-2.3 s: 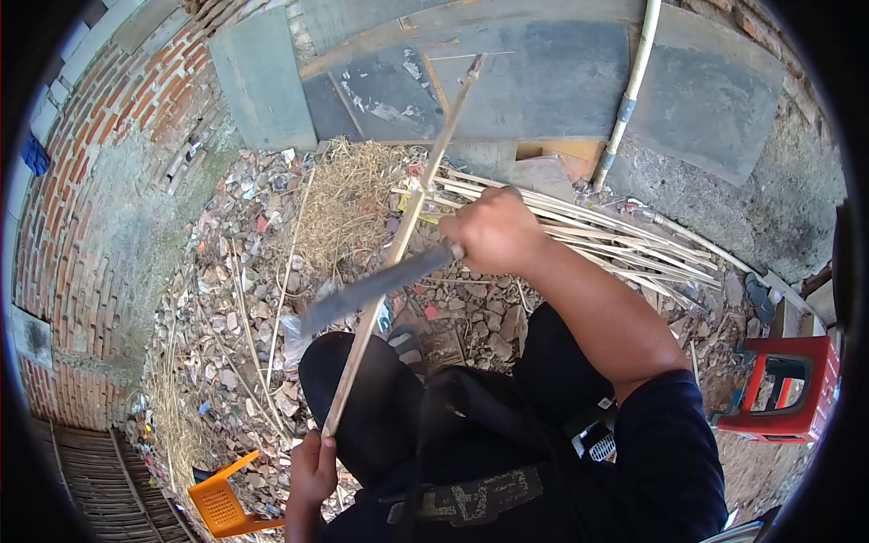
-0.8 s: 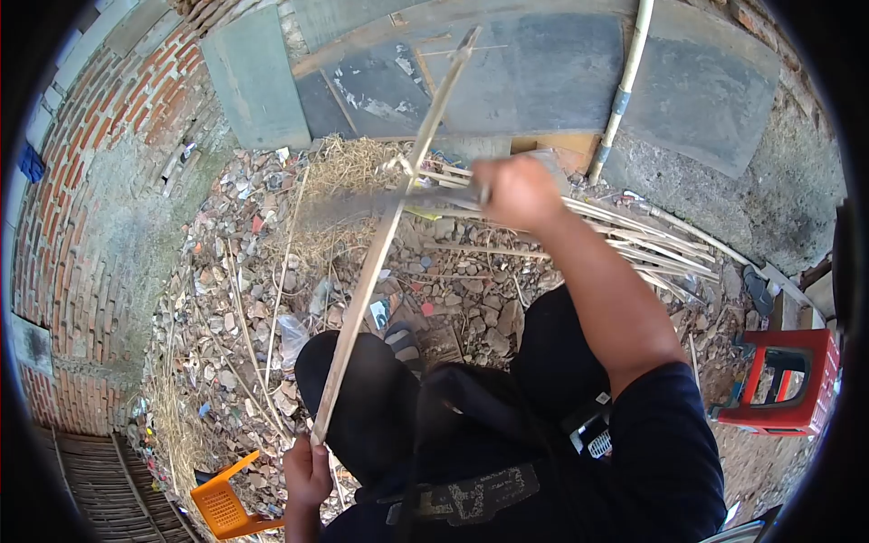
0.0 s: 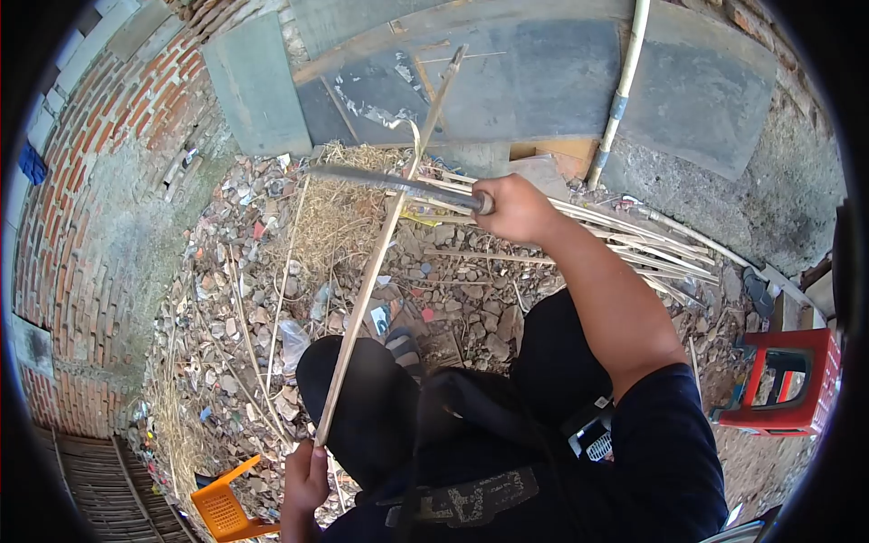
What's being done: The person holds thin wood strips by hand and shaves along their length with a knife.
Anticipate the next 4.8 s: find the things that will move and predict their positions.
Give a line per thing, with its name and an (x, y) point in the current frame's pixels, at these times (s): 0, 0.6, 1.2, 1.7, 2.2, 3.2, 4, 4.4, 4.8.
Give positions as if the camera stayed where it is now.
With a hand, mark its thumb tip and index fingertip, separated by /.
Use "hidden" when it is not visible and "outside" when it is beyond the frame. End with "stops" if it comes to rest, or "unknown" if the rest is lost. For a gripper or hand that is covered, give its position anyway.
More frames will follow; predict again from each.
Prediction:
long pale wood strip: (384, 236) (406, 246) (409, 226) (411, 248) (414, 254) (408, 250) (397, 250) (394, 253) (406, 259)
long machete knife: (410, 187) (405, 230) (464, 114) (423, 165) (410, 212) (433, 164) (429, 153) (431, 169) (411, 239)
left hand: (319, 447)/(320, 464) (323, 446)/(322, 464) (318, 442)/(309, 454) (330, 446)/(309, 449) (334, 447)/(326, 460) (331, 444)/(326, 462) (312, 455)/(310, 471) stops
right hand: (486, 216)/(478, 204) (489, 219)/(479, 206) (507, 169)/(514, 156) (499, 195)/(494, 175) (497, 219)/(486, 208) (504, 199)/(498, 190) (500, 187)/(495, 178) (503, 197)/(499, 192) (493, 215)/(487, 209)

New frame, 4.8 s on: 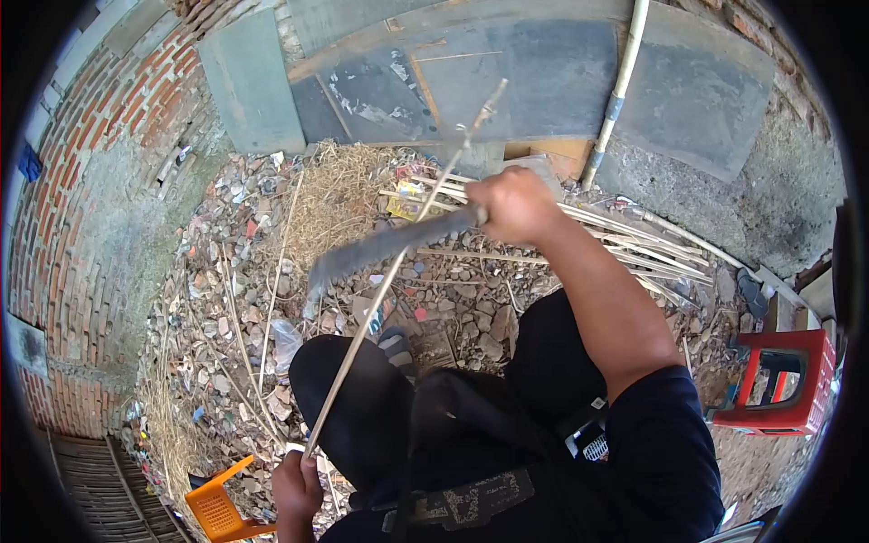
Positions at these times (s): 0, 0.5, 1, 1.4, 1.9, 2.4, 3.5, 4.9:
long pale wood strip: (399, 258) (404, 260) (400, 258) (401, 259) (410, 267) (368, 238) (382, 257) (372, 247)
long machete knife: (405, 238) (419, 199) (438, 157) (426, 195) (431, 188) (393, 214) (384, 222) (361, 250)
left hand: (310, 455)/(307, 470) (308, 455)/(305, 469) (307, 458)/(304, 471) (305, 460)/(302, 473) (303, 465)/(305, 482) (300, 455)/(308, 473) (327, 443)/(321, 458) (321, 443)/(324, 461)
right hand: (488, 214)/(482, 208) (497, 195)/(492, 186) (504, 189)/(498, 176) (505, 194)/(494, 181) (512, 183)/(505, 173) (484, 215)/(475, 202) (467, 236)/(462, 226) (450, 252)/(445, 236)

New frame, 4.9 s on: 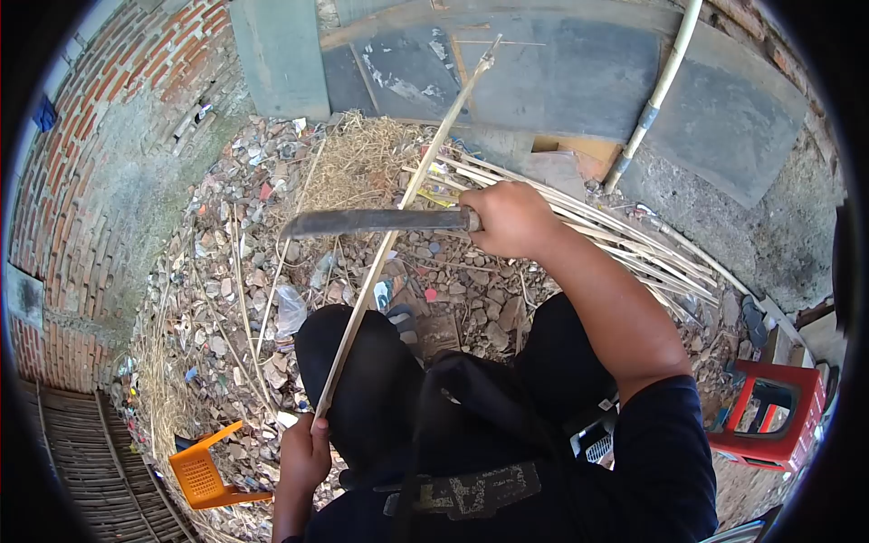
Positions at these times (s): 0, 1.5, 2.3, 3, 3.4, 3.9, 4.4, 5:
long pale wood strip: (398, 219) (457, 119) (434, 108) (391, 209) (394, 205) (405, 204) (404, 217) (392, 212)
long machete knife: (388, 220) (400, 159) (383, 159) (370, 211) (378, 212) (382, 247) (380, 242) (377, 224)
left hand: (323, 416)/(322, 436) (346, 250)/(330, 268) (324, 263)/(311, 279) (316, 395)/(308, 409) (315, 395)/(309, 404) (320, 390)/(310, 402) (322, 401)/(316, 416) (321, 399)/(316, 415)
right hand: (480, 233)/(476, 217) (490, 175)/(494, 158) (471, 179)/(474, 168) (454, 221)/(452, 206) (467, 220)/(461, 206) (474, 228)/(461, 214) (470, 230)/(466, 220) (465, 226)/(461, 214)

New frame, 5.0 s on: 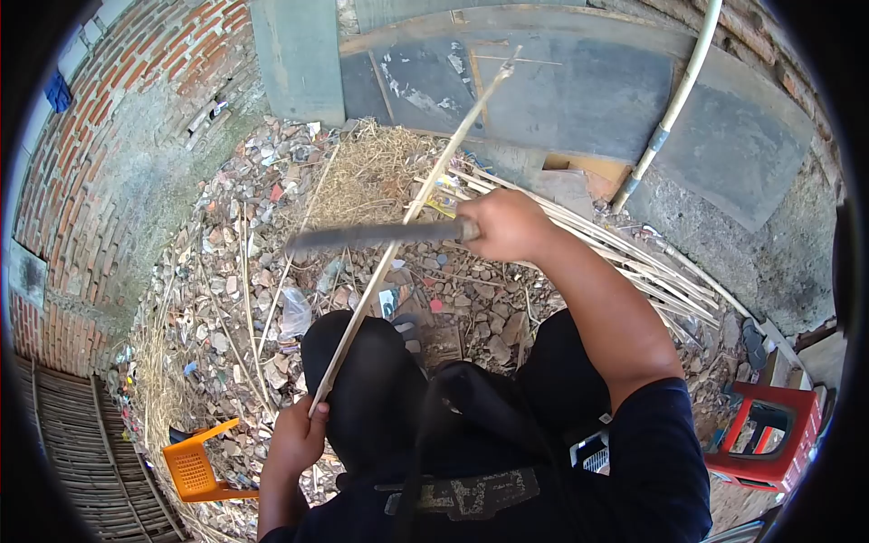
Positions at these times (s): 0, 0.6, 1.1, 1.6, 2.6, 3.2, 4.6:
long pale wood strip: (406, 223) (410, 223) (411, 228) (420, 233) (406, 234) (420, 245) (404, 243)
long machete knife: (391, 233) (396, 234) (418, 177) (395, 228) (428, 165) (444, 153) (441, 165)
left hand: (325, 402)/(318, 417) (328, 402)/(316, 418) (326, 404)/(313, 419) (325, 424)/(318, 438) stops
right hand: (477, 240)/(474, 229) (478, 229)/(474, 217) (493, 207)/(489, 196) (493, 233)/(486, 220) (504, 200)/(497, 182) (515, 201)/(511, 190) (514, 202)/(507, 190)

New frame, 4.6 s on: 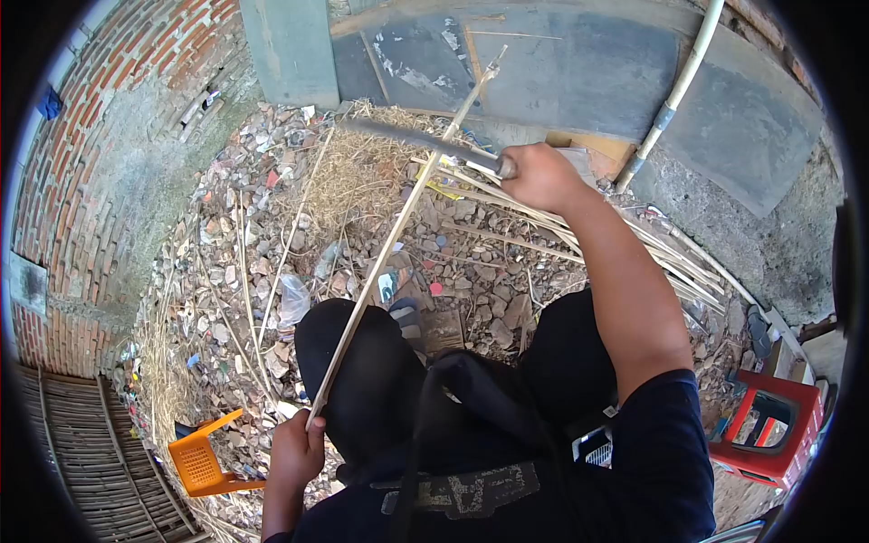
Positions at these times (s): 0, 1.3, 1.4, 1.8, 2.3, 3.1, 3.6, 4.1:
long machete knife: (434, 144) (428, 174) (436, 148) (447, 134) (425, 147) (393, 230) (394, 205) (397, 194)
right hand: (513, 182)/(506, 169) (511, 191)/(504, 179) (511, 189)/(506, 176) (514, 184)/(510, 173) (504, 192)/(501, 179) (486, 234)/(482, 222) (484, 223)/(475, 209) (487, 209)/(479, 194)

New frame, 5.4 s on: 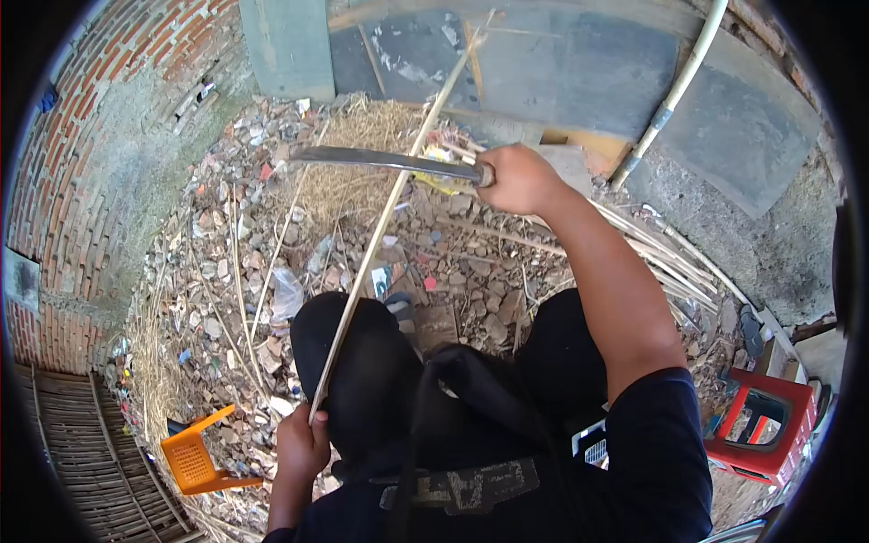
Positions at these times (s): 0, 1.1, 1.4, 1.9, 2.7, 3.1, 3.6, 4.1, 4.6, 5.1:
long machete knife: (401, 162) (418, 135) (429, 123) (416, 153) (372, 235) (369, 251) (365, 262) (382, 231) (394, 205) (393, 148)
right hand: (489, 198)/(483, 185) (496, 181)/(495, 169) (501, 173)/(492, 156) (497, 187)/(490, 175) (470, 225)/(463, 211) (468, 236)/(458, 222) (462, 237)/(455, 220) (483, 215)/(469, 200) (480, 204)/(473, 194) (470, 187)/(471, 177)

